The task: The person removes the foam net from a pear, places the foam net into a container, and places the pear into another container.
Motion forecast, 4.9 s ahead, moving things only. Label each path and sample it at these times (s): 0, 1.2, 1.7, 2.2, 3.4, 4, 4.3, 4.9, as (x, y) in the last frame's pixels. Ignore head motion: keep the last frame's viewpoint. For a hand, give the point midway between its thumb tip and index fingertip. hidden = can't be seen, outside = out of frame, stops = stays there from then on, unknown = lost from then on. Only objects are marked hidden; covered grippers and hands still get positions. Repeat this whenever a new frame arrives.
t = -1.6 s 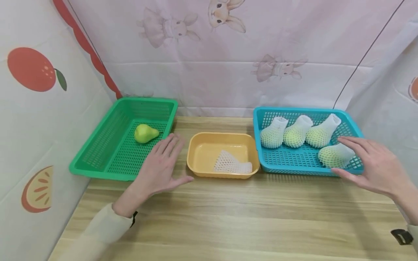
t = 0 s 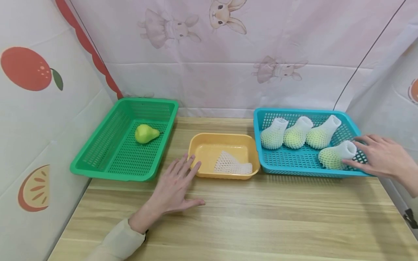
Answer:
green pear: (332, 158) (328, 157) (326, 158) (325, 157) (330, 150) (326, 146) (322, 146) (307, 148)
white foam net sleeve: (337, 156) (331, 155) (327, 155) (326, 157) (326, 149) (324, 147) (320, 148) (309, 150)
right hand: (343, 154) (329, 156) (323, 156) (324, 156) (323, 149) (321, 145) (318, 146) (306, 150)

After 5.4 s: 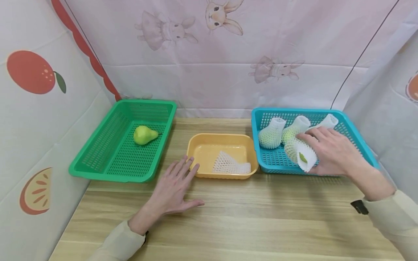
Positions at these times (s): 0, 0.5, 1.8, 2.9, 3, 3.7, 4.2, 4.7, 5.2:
green pear: (297, 151) (288, 160) (252, 188) (239, 208) (239, 208) (239, 207) (239, 207) (237, 204) (234, 197)
white foam net sleeve: (300, 153) (291, 163) (256, 191) (241, 210) (241, 210) (242, 209) (241, 208) (241, 206) (241, 198)
left hand: (199, 183) (199, 183) (199, 184) (199, 185) (199, 184) (198, 185) (199, 185) (201, 187) (208, 191)
right hand: (298, 153) (285, 159) (251, 188) (238, 209) (237, 208) (238, 207) (238, 206) (237, 203) (234, 195)

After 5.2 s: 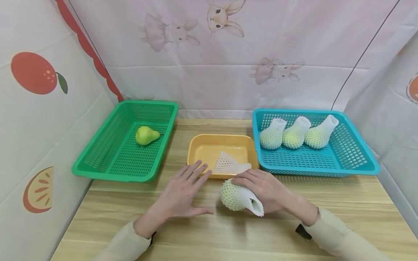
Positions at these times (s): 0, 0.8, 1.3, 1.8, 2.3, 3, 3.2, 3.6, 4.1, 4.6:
green pear: (235, 196) (229, 192) (226, 191) (225, 191) (222, 188) (222, 184) (222, 184) (223, 184) (227, 185) (228, 185)
white foam net sleeve: (242, 198) (238, 194) (236, 193) (236, 193) (233, 190) (231, 186) stops
left hand: (209, 191) (220, 191) (222, 189) (221, 189) (217, 187) (215, 183) (215, 181) (216, 180) (221, 184) (223, 184)
right hand: (235, 195) (228, 188) (227, 187) (226, 191) (234, 194) (229, 185) (226, 181) (224, 181) (222, 182) (221, 184)

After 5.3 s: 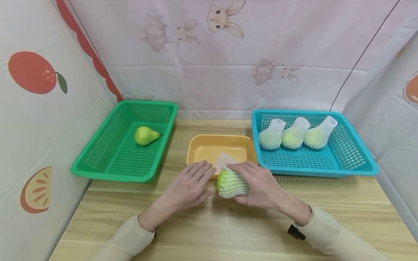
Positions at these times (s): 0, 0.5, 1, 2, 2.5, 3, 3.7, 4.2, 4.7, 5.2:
green pear: (230, 183) (232, 184) (230, 185) (227, 187) (225, 188) (222, 187) (208, 183) (197, 183) (190, 184) (188, 183)
white foam net sleeve: (234, 184) (236, 185) (234, 186) (231, 187) (230, 189) (230, 186) (233, 182) (238, 178) (235, 165) (230, 148)
left hand: (212, 181) (214, 184) (218, 186) (221, 186) (221, 188) (217, 186) (200, 184) (190, 185) (183, 186) (181, 185)
right hand: (227, 182) (230, 183) (228, 185) (224, 185) (225, 186) (226, 183) (232, 180) (238, 178) (235, 166) (229, 149)

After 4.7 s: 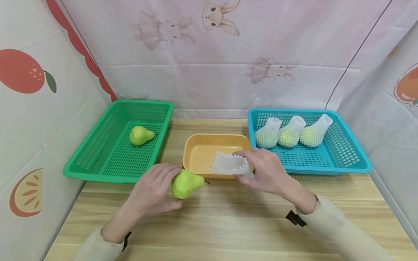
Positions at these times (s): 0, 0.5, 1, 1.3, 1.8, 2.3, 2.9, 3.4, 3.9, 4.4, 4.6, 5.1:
green pear: (186, 184) (184, 184) (184, 184) (183, 184) (183, 184) (182, 184) (177, 179) (171, 174) (163, 165) (153, 152) (149, 147) (137, 139)
white foam net sleeve: (232, 165) (226, 147) (220, 142) (220, 144) (220, 145) (221, 142) (226, 143) stops
left hand: (179, 186) (177, 185) (177, 186) (176, 187) (177, 186) (176, 186) (170, 181) (164, 175) (156, 165) (147, 153) (142, 147) (130, 139)
right hand: (232, 166) (225, 148) (217, 143) (217, 144) (221, 145) (218, 142) (223, 145) (232, 154) (244, 161) (254, 167) (257, 168) (261, 171)

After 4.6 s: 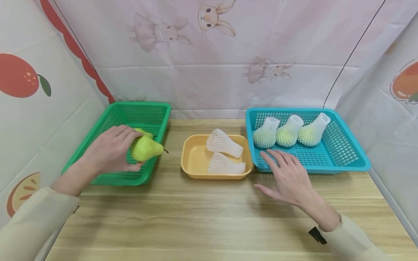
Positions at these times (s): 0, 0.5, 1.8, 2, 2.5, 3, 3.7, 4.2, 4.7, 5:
green pear: (146, 149) (134, 141) (137, 150) (137, 151) stops
left hand: (139, 149) (127, 141) (131, 152) (132, 153) (131, 155) (129, 156) (129, 155) (133, 150) (141, 147) (144, 149)
right hand: (254, 168) (259, 171) (262, 172) (262, 172) (262, 172) (263, 173) (264, 173) (264, 171) (272, 169) (278, 166)

